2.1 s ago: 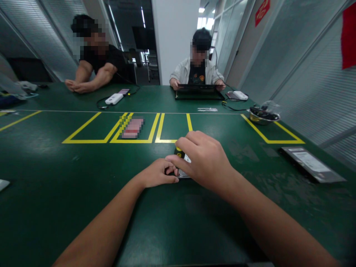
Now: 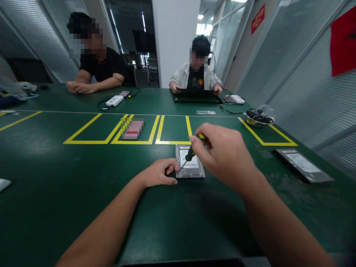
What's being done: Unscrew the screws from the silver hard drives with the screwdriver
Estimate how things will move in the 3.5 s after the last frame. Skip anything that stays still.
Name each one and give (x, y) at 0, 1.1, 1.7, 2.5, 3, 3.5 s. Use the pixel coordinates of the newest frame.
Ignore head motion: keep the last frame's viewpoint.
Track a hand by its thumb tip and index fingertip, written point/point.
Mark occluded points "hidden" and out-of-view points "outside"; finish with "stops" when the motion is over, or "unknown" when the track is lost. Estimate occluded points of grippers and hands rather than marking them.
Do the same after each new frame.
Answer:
black and yellow screwdriver: (191, 153) (214, 158) (214, 158) (217, 161) stops
left hand: (177, 182)/(175, 173) (170, 155)/(172, 160) (169, 153)/(173, 153) (170, 154)/(172, 158) stops
right hand: (193, 139)/(197, 141) (214, 164)/(216, 161) (213, 162)/(215, 159) unknown

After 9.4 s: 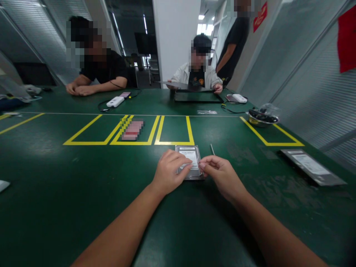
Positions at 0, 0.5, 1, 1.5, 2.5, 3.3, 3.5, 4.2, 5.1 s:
left hand: (191, 166)/(192, 164) (195, 168)/(197, 168) (197, 170)/(198, 170) (188, 156)/(188, 159) (176, 155)/(175, 159) (174, 161)/(177, 161) (177, 162)/(179, 162) (183, 163)/(184, 165) (183, 163)/(182, 164)
right hand: (200, 164)/(200, 165) (198, 167)/(202, 165) (198, 168)/(201, 165) (195, 176)/(197, 162) (196, 182)/(195, 162) (190, 185)/(189, 164) stops

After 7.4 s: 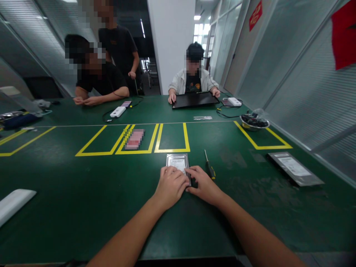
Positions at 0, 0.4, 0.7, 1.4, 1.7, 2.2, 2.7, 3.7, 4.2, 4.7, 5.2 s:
black and yellow screwdriver: (210, 167) (210, 167) (210, 167) (210, 167) (210, 167) (207, 159) (211, 162) (210, 164) (206, 168) stops
right hand: (189, 189)/(184, 170) (190, 187)/(183, 170) (190, 187)/(183, 170) (193, 191)/(186, 173) (200, 174)/(199, 173) (207, 171)/(207, 172) (214, 171)/(213, 165) (215, 162)/(216, 155) (206, 170)/(207, 160) (206, 170)/(208, 159) (204, 172)/(206, 161)

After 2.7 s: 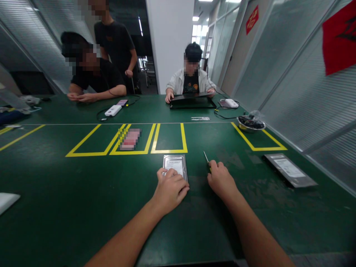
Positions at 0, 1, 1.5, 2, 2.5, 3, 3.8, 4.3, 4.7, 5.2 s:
black and yellow screwdriver: (209, 163) (207, 167) (203, 171) (203, 171) (202, 173) (201, 174) (201, 175) (193, 171) (188, 172) (192, 170)
right hand: (212, 172)/(210, 167) (213, 164)/(214, 157) (204, 172)/(206, 162) (204, 172)/(206, 162) (202, 175)/(204, 163) (202, 176)/(204, 164) (197, 179)/(203, 167) (191, 175)/(195, 163) (188, 177)/(189, 165) (194, 170)/(195, 161)

